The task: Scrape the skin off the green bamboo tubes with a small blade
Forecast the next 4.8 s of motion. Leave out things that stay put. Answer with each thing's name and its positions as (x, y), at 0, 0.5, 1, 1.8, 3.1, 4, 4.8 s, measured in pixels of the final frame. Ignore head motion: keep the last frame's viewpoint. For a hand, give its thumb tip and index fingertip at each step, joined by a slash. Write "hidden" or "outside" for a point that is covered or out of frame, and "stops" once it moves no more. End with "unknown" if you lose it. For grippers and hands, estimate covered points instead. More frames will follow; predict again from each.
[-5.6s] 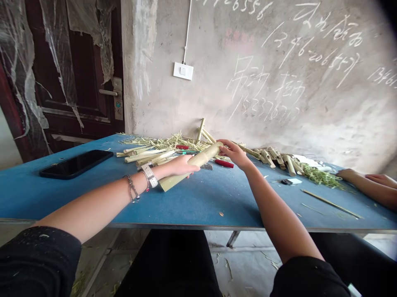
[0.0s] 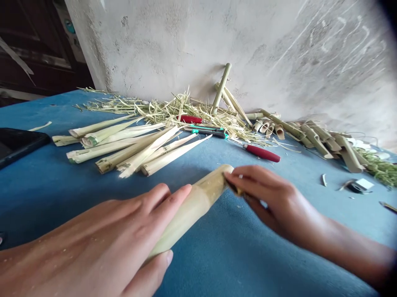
thick pale green bamboo tube: hidden hidden (181, 212) (154, 240) hidden (208, 215) (198, 219)
small folded grey sandpaper piece: (234, 186) (227, 213) (233, 182) (267, 154) (264, 157) hidden (215, 197)
right hand: (244, 189)/(221, 179) (240, 193)/(218, 185) (239, 190)/(217, 182) (274, 159)/(256, 155) (276, 157)/(259, 151) (234, 215)/(194, 186) (242, 199)/(224, 189)

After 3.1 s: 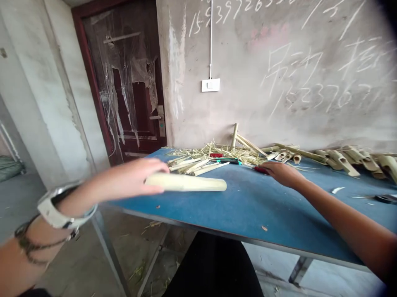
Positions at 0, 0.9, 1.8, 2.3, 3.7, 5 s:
thick pale green bamboo tube: (186, 183) (217, 180) (214, 182) hidden (217, 181) (220, 179)
small folded grey sandpaper piece: (261, 170) hidden (218, 172) (228, 164) (224, 163) (221, 175)
left hand: (166, 190)/(171, 178) (203, 193)/(203, 189) (208, 192)/(205, 190) unknown
right hand: (266, 168)/(258, 167) (233, 188)/(213, 174) (225, 170)/(222, 171) (233, 167)/(228, 163) (228, 170)/(226, 152) (227, 188)/(217, 171)

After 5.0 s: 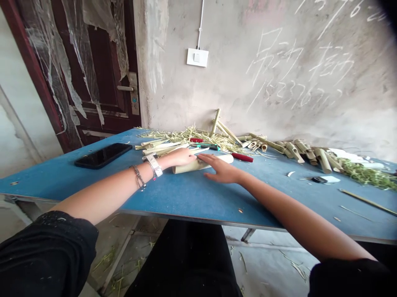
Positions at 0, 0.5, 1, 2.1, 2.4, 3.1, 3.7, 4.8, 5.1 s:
small folded grey sandpaper piece: (202, 160) (198, 161) hidden hidden hidden hidden hidden (199, 161) (219, 156)
left hand: (198, 159)/(189, 162) (190, 154)/(193, 153) (190, 154)/(193, 155) unknown
right hand: (207, 173)/(198, 155) (206, 175)/(194, 157) (213, 169)/(195, 157) (205, 170)/(194, 157) (210, 169)/(208, 152) (203, 172)/(195, 156) (218, 163)/(211, 153) (208, 169)/(196, 157) (224, 160)/(212, 153)

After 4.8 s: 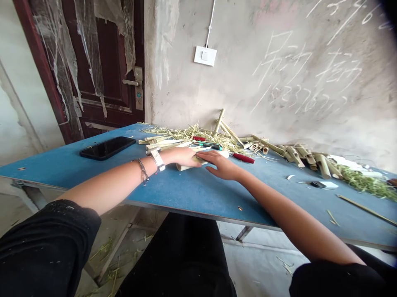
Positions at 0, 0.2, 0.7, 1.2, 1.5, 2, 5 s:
thick pale green bamboo tube: (202, 160) (202, 160) (206, 110) (198, 86) (216, 93) hidden (209, 165)
small folded grey sandpaper piece: (201, 158) (221, 155) (246, 128) (244, 133) (246, 135) (232, 133) hidden
right hand: (210, 167)/(198, 155) (225, 159)/(214, 152) (250, 139)/(245, 125) (248, 140)/(243, 129) (249, 140)/(244, 130) (239, 144)/(228, 131) (224, 164)/(216, 158)

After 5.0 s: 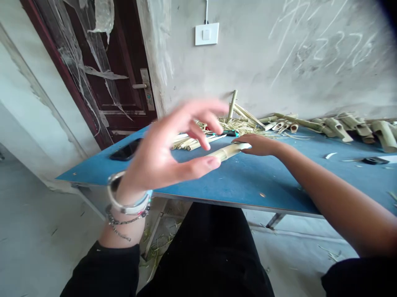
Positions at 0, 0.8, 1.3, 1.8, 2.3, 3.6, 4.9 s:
thick pale green bamboo tube: (223, 153) (214, 159) (214, 157) (216, 160) (215, 161) (216, 159) (219, 161)
right hand: (240, 150)/(230, 146) (230, 153)/(212, 148) (237, 154)/(212, 146) (242, 152)/(215, 144) (240, 155)/(211, 149) (233, 161)/(205, 163) (241, 151)/(217, 149)

